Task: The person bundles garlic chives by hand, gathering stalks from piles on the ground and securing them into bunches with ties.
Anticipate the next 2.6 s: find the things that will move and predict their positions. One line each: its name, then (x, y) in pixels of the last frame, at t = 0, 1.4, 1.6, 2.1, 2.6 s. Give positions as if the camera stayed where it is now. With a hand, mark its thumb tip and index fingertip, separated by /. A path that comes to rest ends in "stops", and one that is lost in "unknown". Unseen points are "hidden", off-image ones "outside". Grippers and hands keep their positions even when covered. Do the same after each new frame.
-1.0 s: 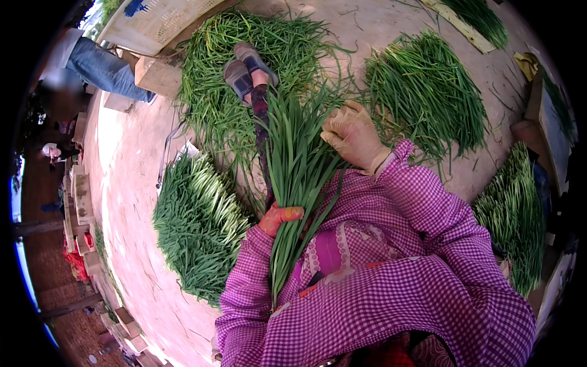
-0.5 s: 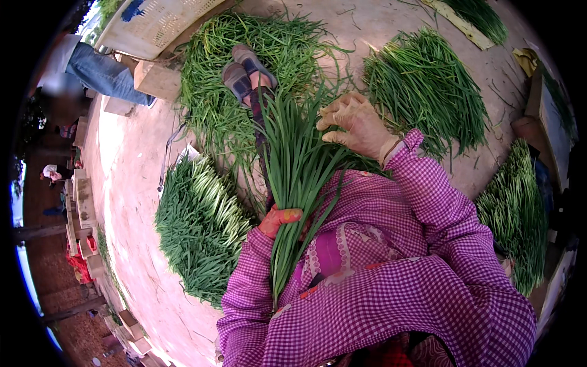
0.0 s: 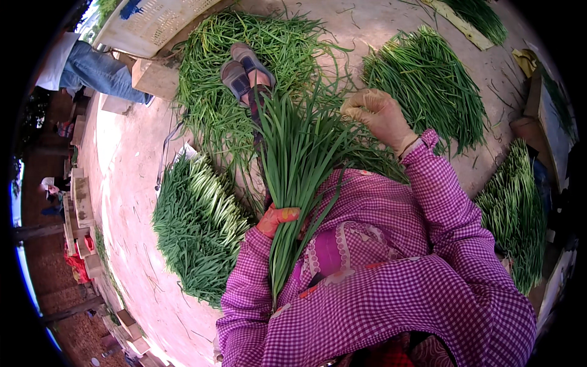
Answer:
bunch of garlic chives: (293, 185) (293, 187) (293, 186) (258, 179) (193, 161)
left hand: (296, 213)/(305, 200) (297, 213)/(305, 201) (298, 215)/(303, 198) (263, 192)/(274, 191) (181, 141)/(198, 141)
right hand: (348, 114)/(345, 104) (352, 106)/(359, 107) (328, 144)/(334, 139) (351, 109)/(346, 111) (265, 208)/(275, 198)

